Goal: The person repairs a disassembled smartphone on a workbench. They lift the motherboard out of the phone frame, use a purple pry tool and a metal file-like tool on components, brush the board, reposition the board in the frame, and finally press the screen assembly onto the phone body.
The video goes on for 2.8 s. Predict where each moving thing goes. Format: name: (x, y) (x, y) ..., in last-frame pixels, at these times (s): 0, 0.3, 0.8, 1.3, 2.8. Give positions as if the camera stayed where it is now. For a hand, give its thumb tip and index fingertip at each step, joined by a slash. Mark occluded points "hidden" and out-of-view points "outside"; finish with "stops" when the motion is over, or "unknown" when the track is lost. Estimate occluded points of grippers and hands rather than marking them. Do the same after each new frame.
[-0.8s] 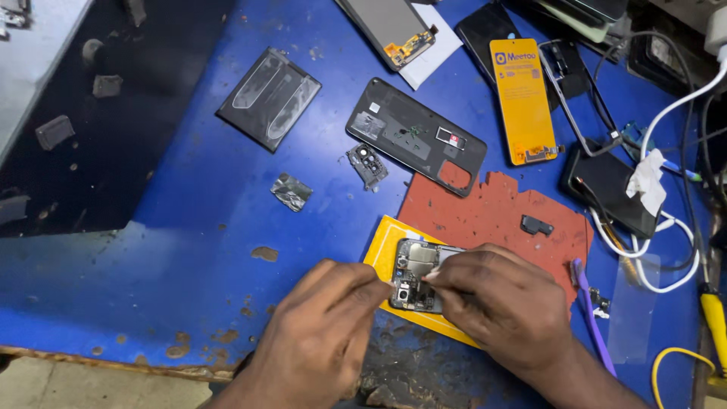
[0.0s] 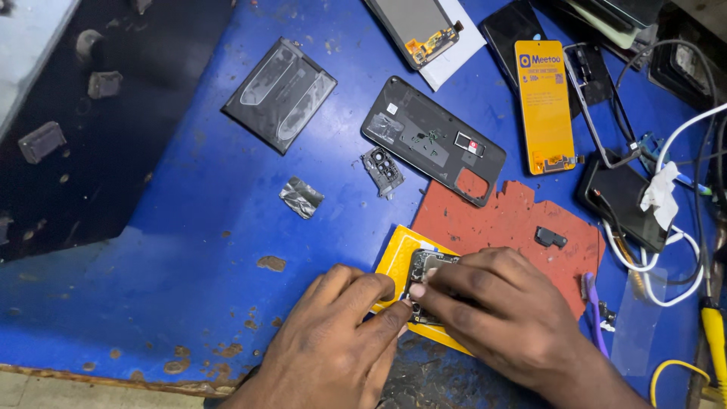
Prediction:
open phone frame with motherboard: (445, 289) (445, 289) (453, 296) (450, 297) (488, 330)
left hand: (391, 344)/(405, 307) (389, 344)/(401, 308) (391, 340)/(404, 290) (383, 340)/(397, 292) (399, 329)/(428, 281)
right hand: (432, 316)/(425, 284) (442, 312)/(422, 286) (436, 334)/(446, 265) (435, 336)/(421, 297) (467, 380)/(481, 299)

